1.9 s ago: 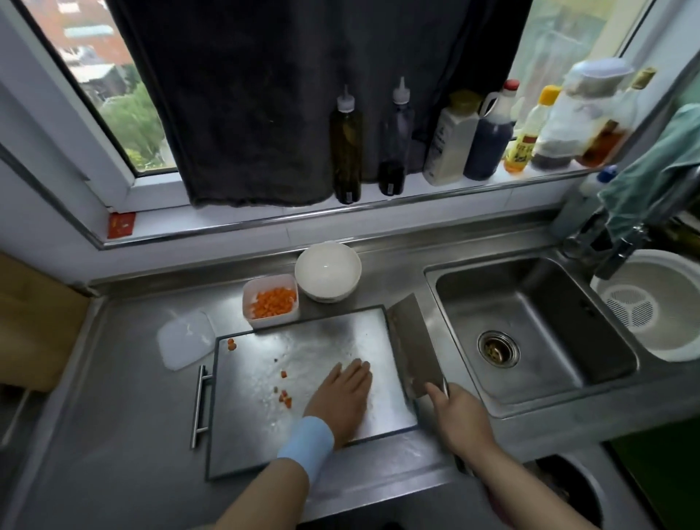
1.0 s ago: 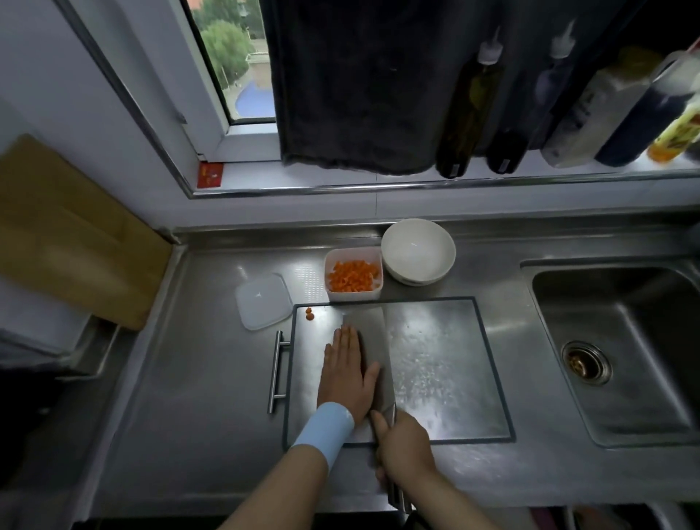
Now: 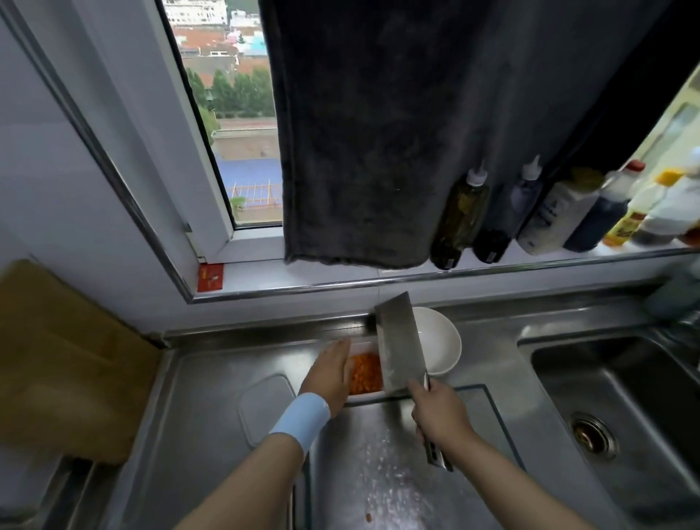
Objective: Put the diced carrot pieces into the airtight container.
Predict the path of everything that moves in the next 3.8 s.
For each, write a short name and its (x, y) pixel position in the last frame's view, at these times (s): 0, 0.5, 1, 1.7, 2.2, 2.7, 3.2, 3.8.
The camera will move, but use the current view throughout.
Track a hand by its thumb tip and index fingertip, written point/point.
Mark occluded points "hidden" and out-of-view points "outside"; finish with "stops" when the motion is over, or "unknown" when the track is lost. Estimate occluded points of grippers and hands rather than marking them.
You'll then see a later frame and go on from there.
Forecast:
steel cleaver: (400, 344) (396, 359) (409, 448) (388, 459) stops
translucent square lid: (266, 408) (266, 408) (266, 408) (266, 408) (273, 406) (296, 374) (380, 356) (347, 330)
square plastic food container: (364, 372) (364, 372) (364, 372) (364, 372) (364, 372) (364, 372) (358, 378) (335, 365)
left hand: (351, 360)/(350, 335) (367, 361)/(367, 328) (380, 455)/(378, 441) (327, 442)/(329, 423) (259, 416)/(243, 392) (270, 364)/(281, 350) (340, 369)/(334, 353) (300, 316)/(309, 323)
right hand: (414, 380)/(414, 402) (423, 404)/(431, 419) (460, 471)/(458, 460) (400, 440)/(398, 422) (295, 434)/(285, 398) (294, 415)/(290, 363) (394, 337)/(382, 322) (369, 306)/(349, 297)

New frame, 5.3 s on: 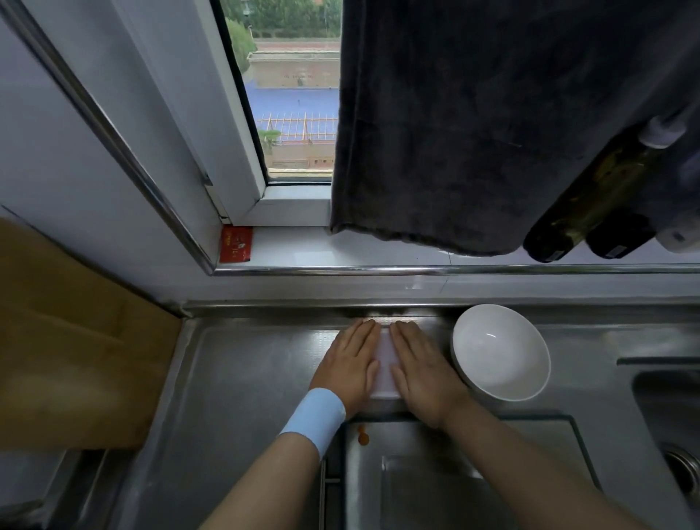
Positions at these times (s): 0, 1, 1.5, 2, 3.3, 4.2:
steel cleaver: (437, 494) (437, 494) (437, 494) (437, 494) (437, 494) (465, 504)
translucent square lid: (385, 358) (389, 353) (384, 357) (385, 359) (391, 342) (393, 347)
square plastic food container: (385, 385) (385, 385) (385, 385) (385, 385) (393, 365) (391, 362)
few small carrot scraps: (363, 436) (363, 436) (363, 436) (363, 436) (363, 436) (373, 492)
left hand: (376, 358)/(375, 322) (380, 354)/(384, 320) (374, 364)/(374, 329) (377, 368)/(368, 328) (386, 356)/(378, 317) (371, 511)/(365, 473)
right hand: (394, 363)/(396, 324) (386, 354)/(394, 316) (388, 362)/(397, 327) (390, 370)/(402, 328) (421, 363)/(411, 320) outside

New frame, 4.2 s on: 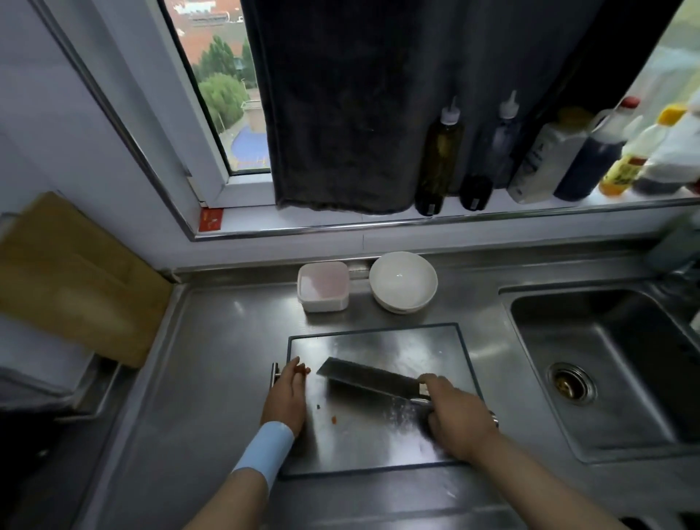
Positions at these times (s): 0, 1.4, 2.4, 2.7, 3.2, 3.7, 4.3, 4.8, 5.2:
steel cleaver: (374, 379) (444, 385) (359, 388) (374, 392) (446, 388) (455, 387) (543, 429) outside outside
few small carrot scraps: (305, 370) hidden hidden (367, 384) (448, 388) (453, 387) (554, 407) hidden hidden
left hand: (298, 371)/(298, 355) (362, 398)/(332, 364) (361, 394)/(340, 359) (358, 359)/(362, 351) (346, 401)/(316, 373) (376, 388)/(369, 358) (564, 418)/(566, 373) outside outside
right hand: (428, 411)/(419, 379) (453, 424)/(453, 449) (356, 435)/(364, 460) (380, 434)/(385, 460) (463, 432)/(468, 469) (463, 432)/(464, 469) (556, 483)/(554, 518) outside outside

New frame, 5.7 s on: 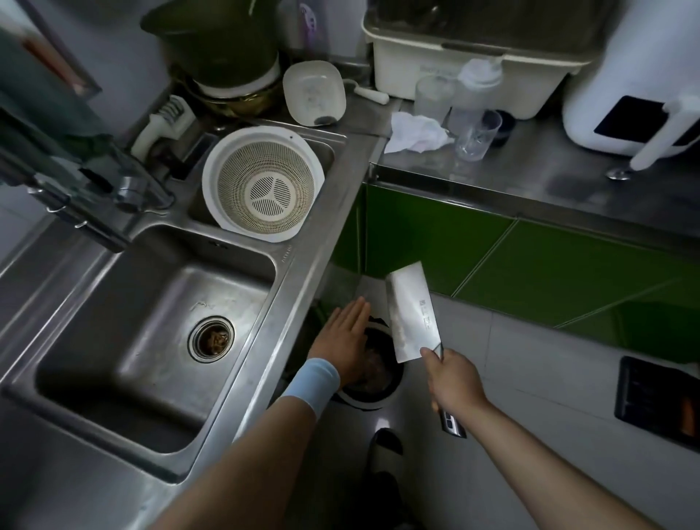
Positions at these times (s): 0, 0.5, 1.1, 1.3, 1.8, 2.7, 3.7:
steel cleaver: (412, 314) (416, 312) (413, 324) (408, 330) (376, 344) (184, 371) outside
left hand: (365, 332)/(367, 299) (387, 314)/(373, 282) (415, 334)/(423, 296) (349, 325)/(338, 302) (403, 384)/(418, 345) (83, 381)/(86, 341) outside
right hand: (426, 348)/(434, 375) (431, 350)/(443, 376) (426, 364)/(440, 392) (432, 375)/(447, 402) (450, 409)/(445, 392) (238, 389)/(279, 399) outside

